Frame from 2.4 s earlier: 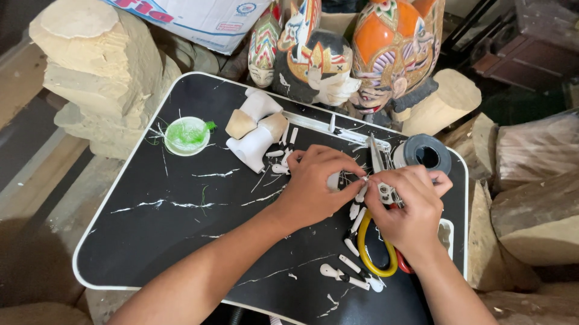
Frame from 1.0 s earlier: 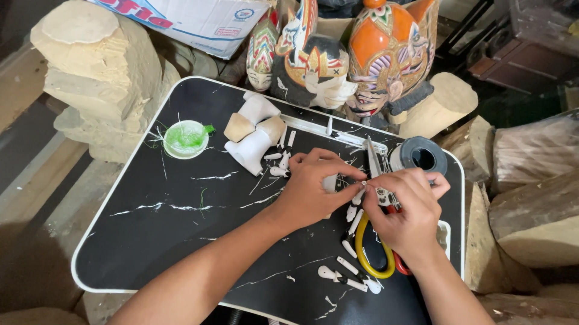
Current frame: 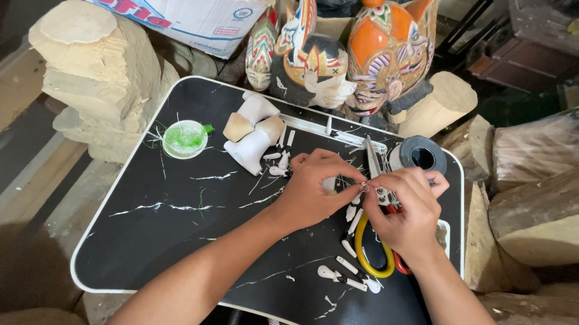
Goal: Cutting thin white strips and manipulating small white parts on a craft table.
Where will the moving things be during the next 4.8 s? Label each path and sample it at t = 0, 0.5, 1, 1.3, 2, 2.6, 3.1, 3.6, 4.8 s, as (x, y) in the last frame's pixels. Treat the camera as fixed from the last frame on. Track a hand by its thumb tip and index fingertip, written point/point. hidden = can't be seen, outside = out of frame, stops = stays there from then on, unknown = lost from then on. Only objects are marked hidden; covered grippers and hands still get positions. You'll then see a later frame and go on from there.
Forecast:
jointed white and black puppet arm: (355, 201) (355, 201) (355, 201) (355, 202) (353, 199) (352, 186) (362, 190) (358, 197) (352, 190)
left hand: (362, 187)/(366, 180) (361, 185)/(363, 176) (361, 185)/(363, 179) (361, 184)/(363, 180) (356, 180)/(358, 176) (351, 175)/(353, 170) (355, 188)/(358, 161) (361, 191)/(367, 172) (356, 183)/(358, 174)
right hand: (370, 182)/(369, 184) (371, 183)/(370, 185) (374, 184)/(374, 187) (375, 184)/(378, 189) (373, 197)/(365, 175) (370, 184)/(370, 181) (367, 186)/(365, 180) (366, 187)/(365, 182) (382, 177)/(380, 175)

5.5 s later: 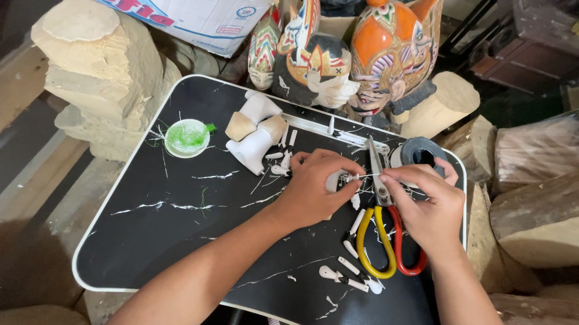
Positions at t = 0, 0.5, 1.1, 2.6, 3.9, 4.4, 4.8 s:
white wooden puppet torso: (332, 181) (332, 180) (330, 182) (330, 186) (327, 170) stops
jointed white and black puppet arm: (355, 191) (357, 189) (361, 185) (363, 198) (347, 209) (349, 213) (347, 219)
thin white string: (372, 175) (375, 171) (365, 175) (371, 180) (359, 196) stops
left hand: (359, 183)/(363, 172) (356, 182)/(359, 172) (357, 183)/(360, 171) (356, 185)/(364, 178) (355, 198)/(353, 195) (356, 201)/(355, 190) (353, 201)/(352, 198)
right hand: (384, 177)/(385, 176) (394, 172)/(396, 170) (395, 177)/(399, 162) (378, 181)/(374, 178) (369, 199)/(363, 196) stops

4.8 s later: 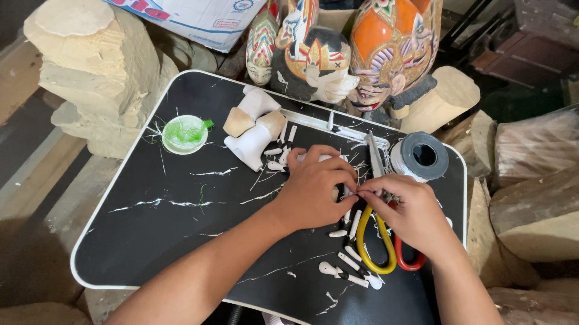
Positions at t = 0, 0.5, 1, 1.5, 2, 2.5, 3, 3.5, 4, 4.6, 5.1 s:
jointed white and black puppet arm: (346, 215) (348, 216) (347, 217) (346, 217) (337, 223) (331, 224) (338, 221) stops
thin white string: (356, 191) (356, 192) (356, 191) (360, 189) (366, 185) (370, 181) (371, 180) (374, 179) (366, 189) stops
left hand: (352, 197)/(351, 193) (352, 196)/(351, 194) (352, 194)/(350, 195) (350, 192)/(347, 192) (343, 196)/(363, 185) (341, 193)/(358, 192) (355, 192)/(361, 181) (355, 191)/(354, 193) (354, 191)/(353, 193) (349, 189)/(349, 192) (348, 188)/(347, 192)
right hand: (365, 194)/(359, 190) (366, 193)/(361, 190) (363, 193)/(359, 188) (371, 190)/(365, 185) (385, 186)/(385, 176) (392, 180)/(388, 174) (393, 174)/(389, 171) (399, 175)/(394, 171) (399, 199)/(405, 186) (373, 226)/(402, 209) (382, 229)/(403, 218)

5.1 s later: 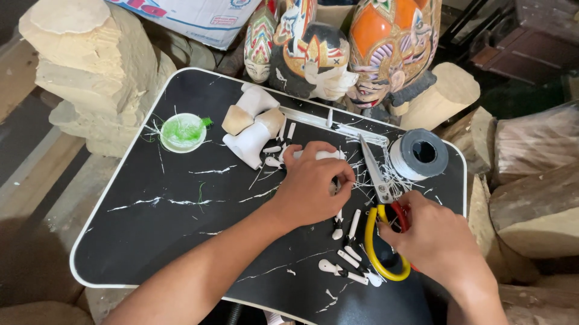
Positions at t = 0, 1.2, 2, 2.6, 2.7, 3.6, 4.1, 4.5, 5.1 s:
scissors with yellow and red handles: (387, 203) (449, 245) (455, 245) (454, 240) (452, 235) (443, 223) (433, 219) (436, 216) (417, 198)
right hand: (382, 226)/(403, 215) (437, 271)/(449, 259) (471, 269)/(453, 263) (469, 262)/(452, 256) (464, 255)/(448, 248) (474, 245)/(448, 210) (461, 230)/(437, 237) (465, 231)/(436, 209) (408, 210)/(422, 216)

